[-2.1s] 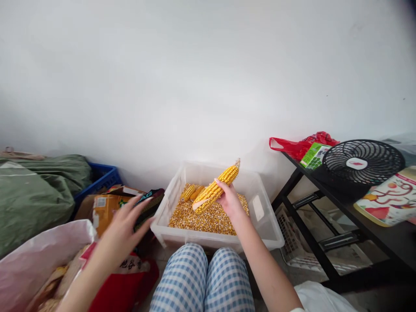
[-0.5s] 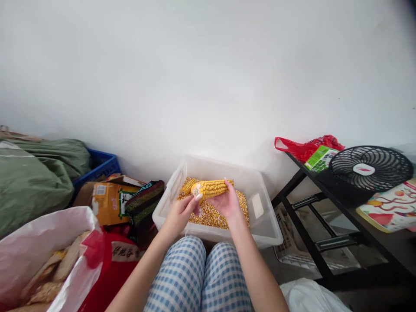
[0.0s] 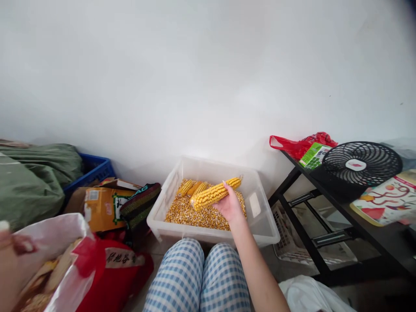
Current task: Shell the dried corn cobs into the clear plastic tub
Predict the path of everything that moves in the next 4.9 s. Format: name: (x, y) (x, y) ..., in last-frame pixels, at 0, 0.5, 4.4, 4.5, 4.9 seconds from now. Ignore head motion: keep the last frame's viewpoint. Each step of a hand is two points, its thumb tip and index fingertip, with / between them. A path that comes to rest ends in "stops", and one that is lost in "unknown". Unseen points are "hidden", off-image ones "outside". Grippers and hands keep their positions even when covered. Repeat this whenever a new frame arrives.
long yellow corn cob: (215, 193) (202, 201) (187, 195) stops
yellow corn cob: (186, 187) (186, 187) (192, 175) (194, 171) (216, 168)
green-handled shelling tool: hidden hidden (217, 178) (219, 175) (231, 173)
right hand: (223, 185)/(219, 186) (198, 203)/(203, 190) (214, 176)/(214, 183) (217, 173)/(217, 180) (231, 170)/(228, 175)

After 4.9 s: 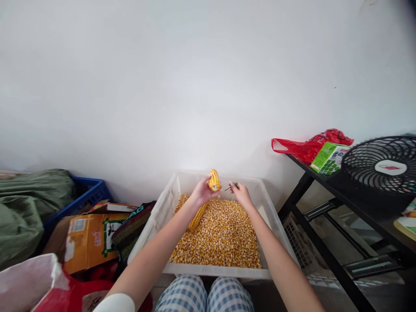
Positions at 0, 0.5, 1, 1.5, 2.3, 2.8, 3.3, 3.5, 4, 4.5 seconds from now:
yellow corn cob: (214, 182) (206, 185) (205, 185) (202, 183) (204, 184) (210, 183) (205, 185) (204, 185) (205, 183) (210, 183)
green-handled shelling tool: (232, 186) (224, 190) (223, 193) (222, 196) (221, 202) (223, 199) (221, 197) (220, 198) (218, 199) (221, 197)
left hand: (211, 178)/(217, 180) (207, 179)/(211, 183) (207, 178)/(210, 182) (205, 176)/(205, 179) (209, 179)/(206, 182) (217, 186)/(211, 186) (209, 180)/(208, 182) (209, 179)/(208, 182) (211, 183)/(207, 185) (218, 187)/(211, 187)
right hand: (230, 183)/(229, 188) (225, 188)/(220, 190) (223, 191)/(219, 192) (222, 194)/(220, 194) (218, 200)/(216, 205) (219, 195)/(220, 202) (218, 194)/(219, 200) stops

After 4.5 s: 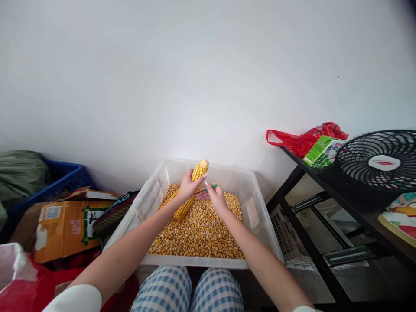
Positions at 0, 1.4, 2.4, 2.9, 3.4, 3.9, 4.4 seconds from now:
left hand: (207, 178)/(200, 177) (196, 169)/(196, 173) (201, 170)/(200, 173) (199, 169)/(200, 172) (206, 175)/(201, 177) (199, 169)/(199, 172) (197, 168)/(197, 172)
right hand: (207, 184)/(206, 189) (210, 183)/(205, 186) (213, 179)/(210, 186) (214, 179)/(210, 185) (209, 182)/(206, 189) (215, 179)/(210, 183) (215, 182)/(208, 187)

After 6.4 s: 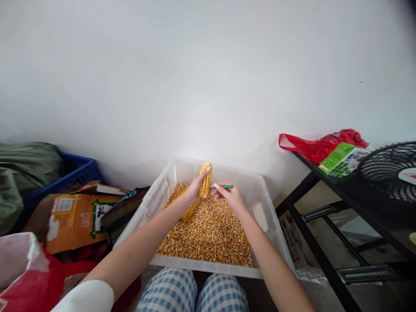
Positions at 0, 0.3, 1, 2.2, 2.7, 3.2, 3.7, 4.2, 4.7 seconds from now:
green-handled shelling tool: (222, 186) (222, 187) (219, 193) (217, 195) (212, 200) (207, 195) (214, 196) stops
right hand: (218, 185)/(215, 187) (220, 186)/(216, 187) (215, 194)/(211, 197) (215, 194)/(213, 201) (211, 198)/(212, 204) (209, 196)/(209, 201) (212, 194)/(212, 200) (213, 192)/(213, 198) (213, 193)/(212, 196)

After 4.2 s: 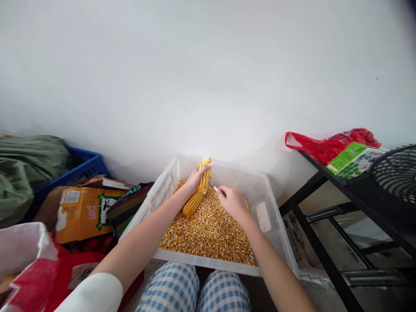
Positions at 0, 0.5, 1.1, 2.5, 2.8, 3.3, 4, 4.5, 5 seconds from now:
yellow corn cob: (204, 175) (206, 175) (206, 175) (214, 180) (210, 175) (207, 174) (215, 180) (210, 175) (217, 181)
left hand: (210, 165)/(210, 171) (213, 167)/(211, 171) (213, 167)/(211, 171) (222, 183)/(219, 181) (217, 171)/(216, 174) (215, 169)/(213, 173) (223, 185)/(220, 183) (219, 173)/(217, 174) (225, 186)/(221, 184)
right hand: (217, 189)/(217, 195) (217, 190)/(216, 193) (218, 190)/(217, 194) (216, 200)/(219, 207) (218, 195)/(220, 203) (217, 193)/(217, 198) (215, 198)/(217, 206) (217, 195)/(218, 203) (214, 201)/(218, 209)

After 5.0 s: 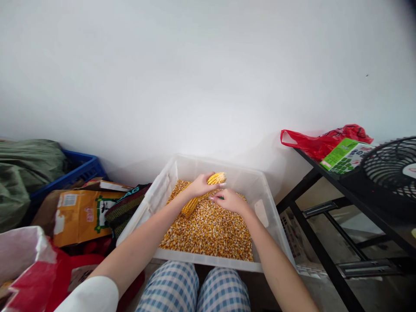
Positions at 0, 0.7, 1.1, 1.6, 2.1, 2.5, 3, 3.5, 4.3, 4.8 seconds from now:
yellow corn cob: (214, 180) (202, 174) (203, 175) (203, 175) (204, 174) (203, 174) (205, 175) (210, 177) (205, 173) (205, 173)
green-handled shelling tool: (218, 198) (220, 189) (221, 189) (221, 190) (218, 192) (218, 192) (215, 194) (217, 196) (218, 192) (219, 192)
left hand: (222, 185)/(219, 183) (207, 164)/(208, 172) (208, 164)/(209, 172) (209, 165)/(210, 173) (211, 168)/(210, 175) (212, 169)/(210, 175) (213, 172)/(212, 177) (218, 183)/(217, 180) (214, 170)/(211, 174) (214, 171)/(212, 172)
right hand: (211, 200)/(215, 208) (216, 188)/(214, 193) (216, 187)/(215, 194) (217, 188)/(214, 194) (215, 191)/(212, 197) (213, 191)/(211, 199) (212, 193)/(213, 202) (213, 196)/(216, 204) (214, 191)/(214, 199) (214, 192)/(215, 200)

